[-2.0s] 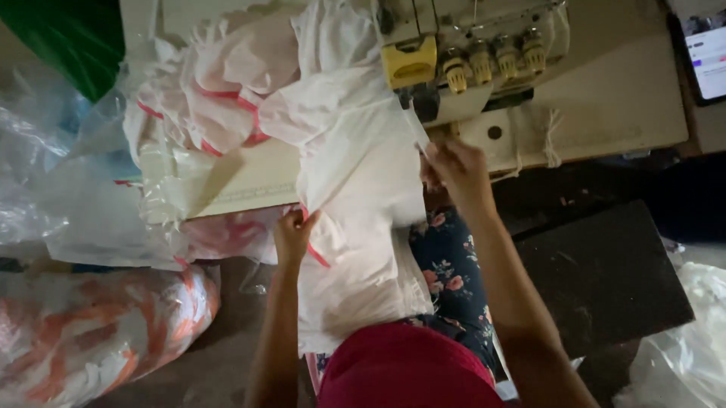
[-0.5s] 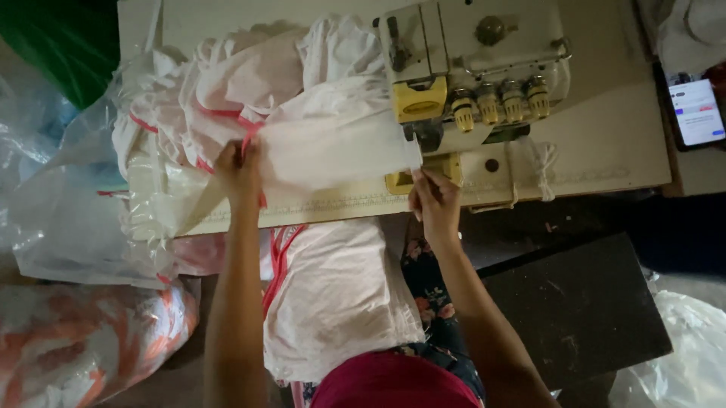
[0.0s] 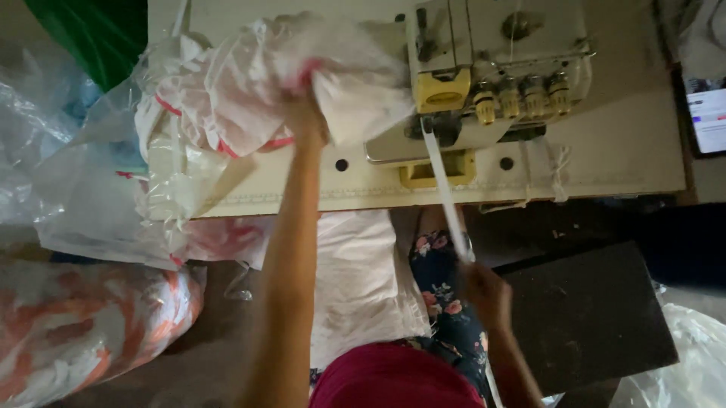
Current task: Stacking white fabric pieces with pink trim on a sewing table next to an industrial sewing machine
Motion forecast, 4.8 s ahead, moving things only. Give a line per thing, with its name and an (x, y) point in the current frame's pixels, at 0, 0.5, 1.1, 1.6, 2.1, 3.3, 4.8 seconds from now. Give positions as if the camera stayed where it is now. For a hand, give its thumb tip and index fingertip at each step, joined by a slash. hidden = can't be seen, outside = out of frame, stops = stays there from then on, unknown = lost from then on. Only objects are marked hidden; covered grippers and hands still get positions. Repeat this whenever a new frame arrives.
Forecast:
white fabric piece with pink trim: (352, 91) (352, 143) stops
white fabric piece with pink trim: (357, 278) (357, 278) (355, 275) (359, 286) (348, 289) (370, 223) (383, 208)
white elastic strip: (442, 187) (440, 173) (440, 173) (440, 173) (440, 173) (439, 171) (435, 216)
left hand: (294, 81)/(266, 70) (371, 236)/(367, 232) (353, 212)/(354, 202) (390, 224)/(393, 224) (357, 290)/(354, 287) (410, 148)/(410, 147) (291, 257)/(285, 262)
right hand: (460, 271)/(462, 270) (495, 287)/(490, 274) (369, 305)/(388, 266) (396, 313)/(386, 289) (401, 307)/(394, 288) (440, 183)/(443, 178) (435, 289)/(429, 296)

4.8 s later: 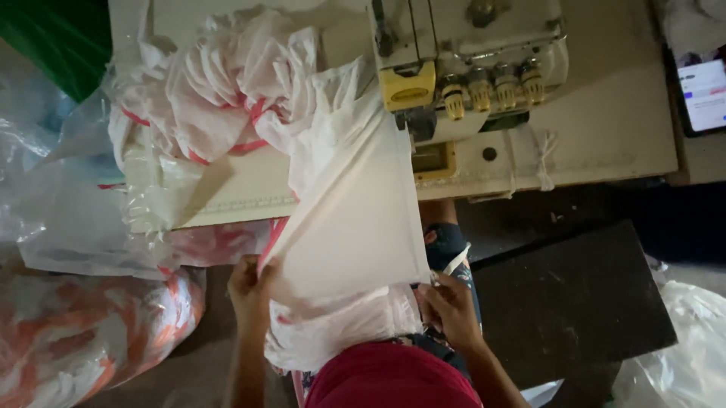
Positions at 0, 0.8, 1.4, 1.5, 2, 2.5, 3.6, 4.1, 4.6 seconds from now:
white fabric piece with pink trim: (352, 210) (319, 179) (338, 154) (343, 152) (347, 171) (320, 167) (263, 121) (234, 123) (234, 123)
white fabric piece with pink trim: (346, 329) (346, 329) (346, 329) (346, 329) (346, 329) (346, 329) (346, 329) (346, 329) (330, 299)
white elastic strip: (417, 210) (412, 161) (421, 195) (417, 207) (414, 188) (412, 173) (442, 186) (427, 169) (469, 195)
left hand: (274, 261)/(268, 266) (222, 148)/(219, 148) (317, 217)/(306, 214) (320, 221)/(309, 218) (304, 244)/(299, 248) (264, 189)/(258, 199) (233, 132)/(153, 135) (347, 211)/(345, 215) (371, 190)/(372, 191)
right hand: (421, 285)/(415, 293) (412, 188)/(414, 178) (426, 252)/(423, 263) (423, 279)/(419, 288) (411, 254)/(409, 269) (417, 223)/(408, 226) (487, 300)/(494, 300) (444, 255)/(464, 225) (518, 290)/(527, 277)

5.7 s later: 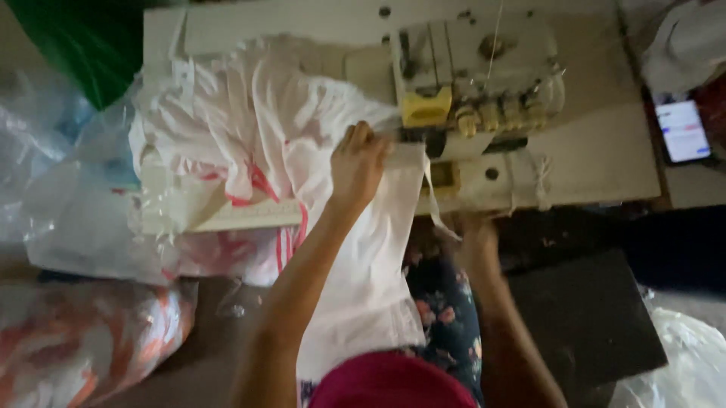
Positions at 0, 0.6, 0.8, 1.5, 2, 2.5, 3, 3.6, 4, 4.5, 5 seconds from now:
white fabric piece with pink trim: (357, 227) (351, 208) (360, 208) (364, 226) (362, 185) (358, 163) (348, 168) (355, 183) (354, 174) (341, 126) (317, 111)
white elastic strip: (433, 198) (418, 201) (416, 212) (423, 228) (424, 194) (423, 183) (425, 206) (415, 206) (423, 196) (416, 165) (427, 212)
left hand: (389, 150)/(388, 150) (405, 174)/(412, 158) (378, 186)/(387, 168) (285, 283)/(280, 293) (266, 209)/(260, 218) (248, 205)/(249, 207) (320, 230)/(314, 232) (321, 249)/(316, 250) (295, 216)/(293, 228) (270, 140)/(264, 158) (250, 127)/(186, 119)
right hand: (432, 233)/(441, 217) (419, 259)/(409, 257) (416, 286)/(411, 299) (426, 322)/(426, 330) (427, 253)/(424, 246) (423, 217)/(423, 203) (430, 265)/(418, 276) (410, 265)/(408, 277) (424, 250)/(418, 259) (416, 188)/(409, 186) (444, 278)/(437, 280)

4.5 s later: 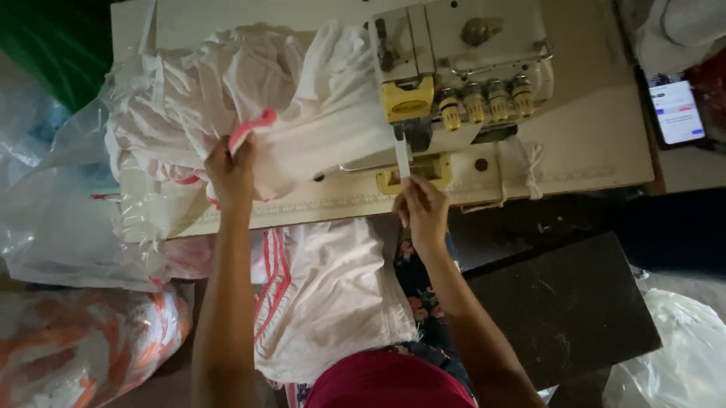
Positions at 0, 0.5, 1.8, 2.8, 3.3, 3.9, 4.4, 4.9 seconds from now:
white fabric piece with pink trim: (323, 119) (298, 104) stops
white fabric piece with pink trim: (335, 295) (335, 295) (335, 295) (296, 238) (349, 238) (350, 229) (349, 221) (337, 195)
bunch of white garments with pink trim: (165, 119) (175, 124) (155, 186) stops
white elastic strip: (403, 159) (413, 208) (432, 211) (407, 193) (407, 195) (403, 213) (402, 214) (406, 194)
left hand: (252, 136)/(247, 156) (233, 123)/(166, 117) (324, 252)/(322, 254) (228, 129)/(224, 119) (384, 166)/(388, 156) (359, 186)/(363, 169) (300, 264)/(291, 274) (238, 202)/(234, 216)
right hand: (405, 181)/(397, 179) (439, 270)/(432, 272) (494, 277)/(492, 287) (379, 332)/(390, 323) (406, 190)/(406, 182) (414, 282)/(405, 287) (404, 291)/(411, 307) (410, 254)/(408, 260)

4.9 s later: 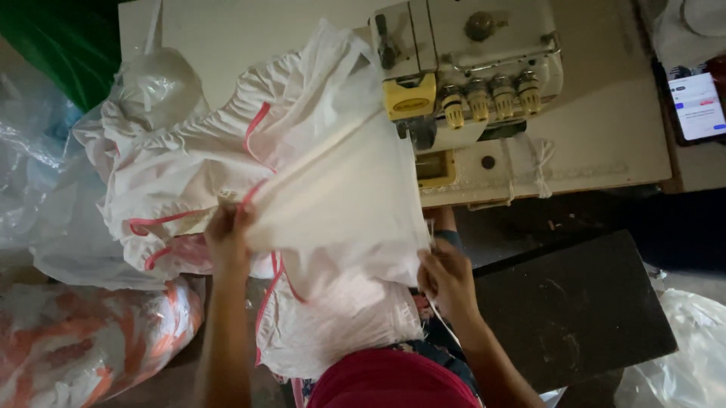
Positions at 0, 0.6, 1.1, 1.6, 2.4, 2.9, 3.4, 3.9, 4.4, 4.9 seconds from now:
white fabric piece with pink trim: (346, 193) (334, 163) (340, 158) (340, 166) (322, 159) (330, 107) (238, 122) stops
white fabric piece with pink trim: (340, 323) (340, 323) (340, 323) (340, 323) (340, 323) (340, 323) (340, 323) (314, 280) (237, 233) (311, 273)
white elastic strip: (416, 193) (411, 185) (419, 204) (409, 184) (402, 163) (411, 208) (415, 201) (418, 196) (416, 190) (409, 158)
left hand: (247, 200)/(243, 213) (231, 207)/(229, 211) (315, 226)/(308, 239) (308, 236)/(304, 250) (252, 167)/(250, 178) (311, 118)/(292, 118) (357, 247)/(360, 245) (376, 232)/(374, 233) (279, 145)/(281, 134) (381, 164)/(391, 149)
right hand: (419, 253)/(418, 258) (409, 225)/(411, 215) (417, 256)/(419, 249) (404, 231)/(406, 239) (412, 185)/(403, 190) (432, 283)/(432, 276) (485, 252)/(479, 263) (446, 279)/(448, 267) (367, 321)/(396, 318) (421, 178)/(413, 176)

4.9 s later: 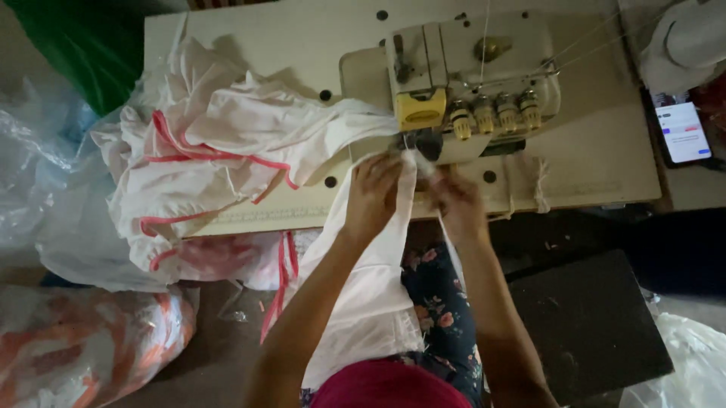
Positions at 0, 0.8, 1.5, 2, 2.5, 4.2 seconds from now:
white fabric piece with pink trim: (369, 249) (364, 242) (358, 202) (344, 165) (347, 170) (299, 115)
white elastic strip: (425, 168) (408, 212) (423, 214) (419, 176) (414, 189) (444, 230)
left hand: (395, 175)/(405, 160) (335, 242)/(315, 233) (267, 245)/(261, 250) (223, 154)/(228, 155) (325, 245)/(305, 236) (255, 141)/(212, 136)
right hand: (432, 189)/(425, 187) (402, 287)/(398, 284) (426, 287)/(422, 278) (416, 205)/(415, 200) (408, 245)/(413, 233) (480, 350)/(478, 346)

